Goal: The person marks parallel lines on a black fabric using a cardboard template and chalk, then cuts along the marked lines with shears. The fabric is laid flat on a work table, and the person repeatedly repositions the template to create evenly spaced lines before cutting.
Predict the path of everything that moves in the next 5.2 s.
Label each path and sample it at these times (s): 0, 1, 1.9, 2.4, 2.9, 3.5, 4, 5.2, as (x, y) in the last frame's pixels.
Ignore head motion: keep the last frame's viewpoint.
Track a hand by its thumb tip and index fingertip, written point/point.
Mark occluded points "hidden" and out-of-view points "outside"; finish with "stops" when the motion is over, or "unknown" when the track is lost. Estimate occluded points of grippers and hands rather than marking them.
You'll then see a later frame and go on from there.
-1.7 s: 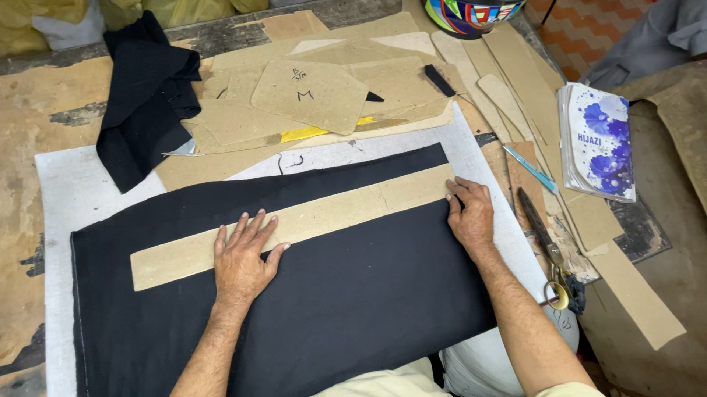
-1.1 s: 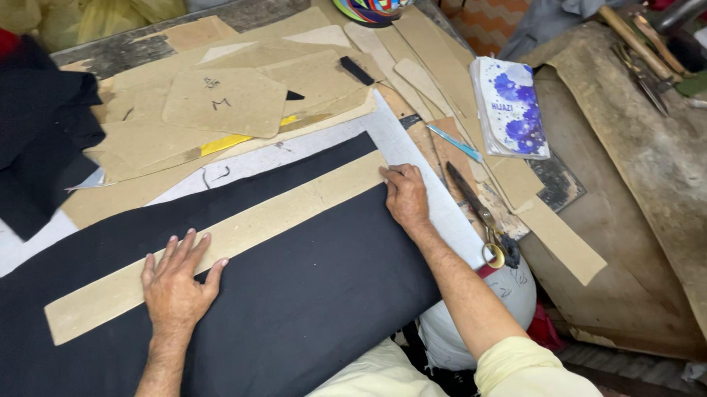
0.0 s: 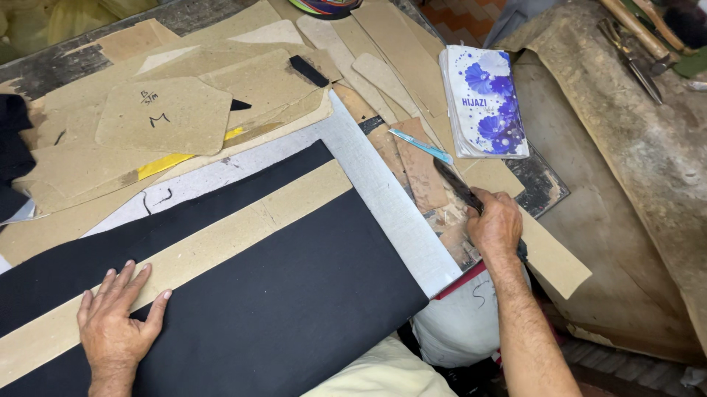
long cardboard strip template: (177, 265) (196, 257) (184, 258) (175, 259) (163, 268) (167, 268) stops
small brown rectangular card: (419, 165) (424, 125) (430, 142) stops
left hand: (170, 294)/(147, 269) (179, 289)/(157, 264) (171, 288)/(147, 264) (156, 292)/(130, 265) (155, 295)/(131, 269) (168, 294)/(143, 269) stops
right hand: (468, 213)/(476, 191) (417, 160)/(435, 129) (338, 189)/(331, 177) (325, 189)/(316, 178) (318, 194)/(316, 160) (327, 190)/(334, 147) (332, 191)/(333, 145) (329, 190)/(316, 168)

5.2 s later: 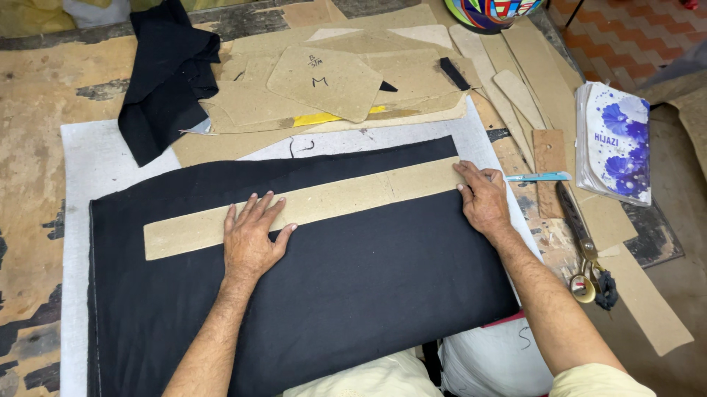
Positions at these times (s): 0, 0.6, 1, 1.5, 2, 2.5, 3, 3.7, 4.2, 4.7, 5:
long cardboard strip template: (306, 206) (309, 204) (311, 207) (312, 211) (311, 213) (309, 209) (308, 207) (319, 195) (323, 190) (319, 190) (315, 192)
small piece of white chalk: hidden hidden hidden hidden hidden hidden (488, 329) (465, 175) (458, 160) stops
left hand: (295, 228)/(281, 201) (294, 228)/(280, 200) (294, 229)/(281, 202) (294, 235)/(282, 208) (293, 235)/(281, 208) (294, 233)/(281, 206) (296, 228)/(284, 202) (300, 219)/(287, 192) (266, 222)/(256, 201) (209, 232)/(181, 217) (208, 237)/(182, 222)
right hand: (458, 185)/(453, 162) (529, 388)/(542, 394) outside outside outside outside (515, 342)/(485, 314) (466, 171)/(458, 165) (458, 157)/(450, 156) (457, 157)/(447, 155) (457, 172)/(438, 162)

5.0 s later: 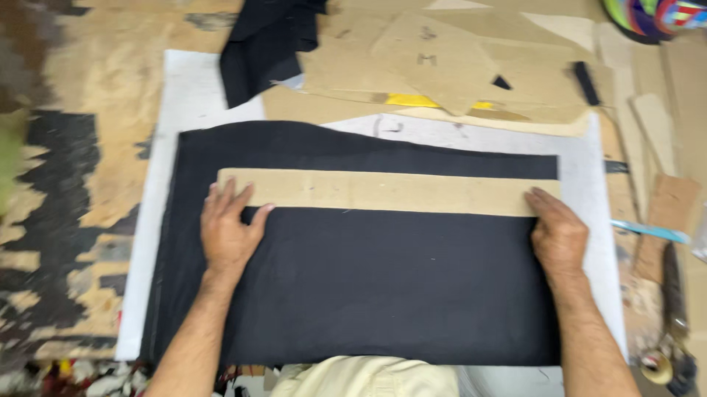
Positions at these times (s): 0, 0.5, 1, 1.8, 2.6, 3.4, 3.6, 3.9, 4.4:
small piece of white chalk: (551, 200) (549, 208) (549, 208) (545, 210) (235, 162) hidden hidden hidden (453, 220)
left hand: (271, 208)/(250, 187) (268, 213)/(248, 192) (266, 216)/(245, 193) (296, 201)/(252, 179) (289, 204)/(236, 178) (295, 202)/(237, 181) (295, 203)/(239, 183) (296, 206)/(243, 189) (269, 199)/(254, 179)
right hand: (550, 213)/(531, 195) (528, 220)/(558, 191) (527, 219)/(576, 187) (552, 210)/(551, 204) (228, 160)/(221, 157) (363, 170)/(356, 169) (475, 177)/(467, 174) (568, 185)/(561, 181) (456, 227)/(450, 222)

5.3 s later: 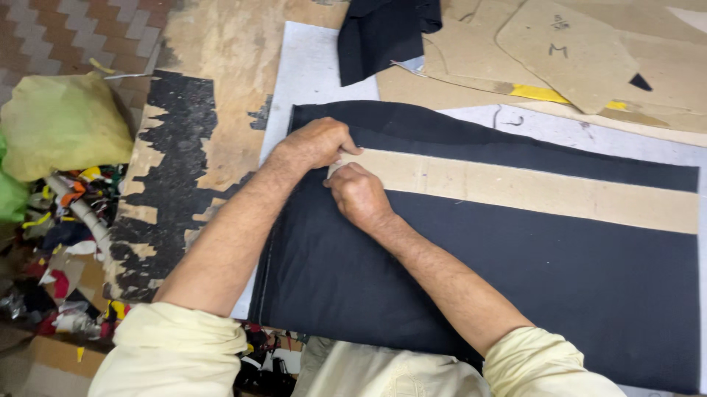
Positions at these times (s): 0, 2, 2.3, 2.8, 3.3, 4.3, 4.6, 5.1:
long cardboard strip template: (503, 186) (512, 189) (504, 189) (472, 182) (450, 175) (460, 173) (450, 174) (448, 175)
left hand: (347, 158)/(368, 149) (350, 179)/(335, 161) (341, 179)/(324, 161) (315, 174)/(301, 155) (313, 172)/(298, 153) (287, 173)/(299, 156) (280, 164)/(299, 156) (276, 158)/(297, 158)

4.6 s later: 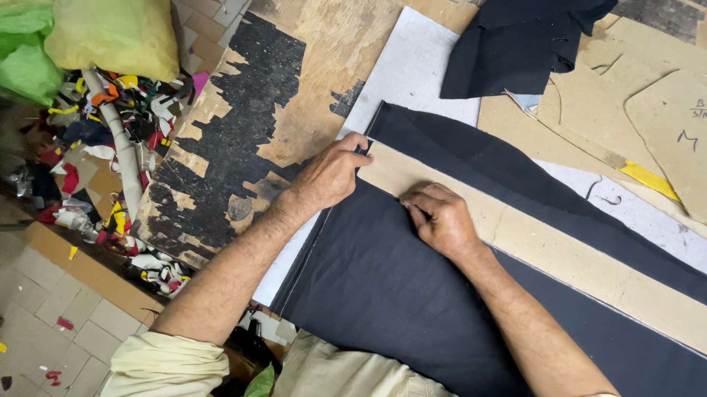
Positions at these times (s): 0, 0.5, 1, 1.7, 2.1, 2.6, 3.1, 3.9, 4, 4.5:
long cardboard strip template: (528, 239) (526, 240) (525, 237) (469, 308) (475, 326) (531, 307) (545, 310) (565, 316) (564, 316) (543, 309)
left hand: (348, 162)/(369, 159) (345, 153)/(366, 160) (368, 174)/(390, 151) (350, 225)/(361, 225) (346, 220)/(352, 217) (381, 249)/(392, 209) (383, 259)/(391, 228) (395, 254)/(401, 226) (395, 251)/(401, 224) (390, 255)/(395, 229)
right hand: (408, 206)/(405, 200) (379, 194)/(374, 187) (557, 248)/(550, 243) outside outside outside outside outside outside outside

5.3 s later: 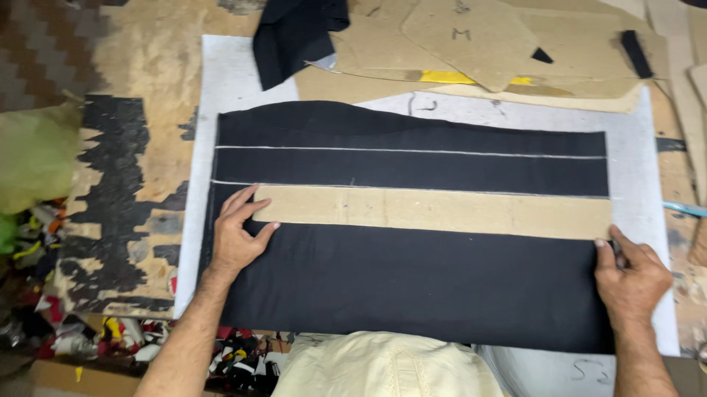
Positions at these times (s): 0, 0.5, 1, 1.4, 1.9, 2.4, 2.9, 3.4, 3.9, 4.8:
long cardboard strip template: (429, 211) (426, 208) (422, 208) (407, 212) (407, 211) (413, 212) (431, 211) (400, 207) (385, 205) (356, 209)
left hand: (276, 225)/(268, 201) (276, 223)/(268, 201) (263, 209)/(273, 193) (265, 203)/(283, 190) (265, 204)/(281, 191) (263, 206)/(281, 195) (265, 204)/(274, 185) (242, 209)/(233, 193) (232, 207)/(224, 191) (203, 198)/(220, 190)
right hand: (600, 241)/(613, 227) (596, 240)/(612, 227) (420, 245)/(407, 235) (258, 222)/(252, 219) (264, 227)/(253, 225) (530, 240)/(517, 237) (630, 238)/(628, 232) (570, 238)/(565, 235) (556, 232)/(552, 226) (245, 226)/(237, 224)

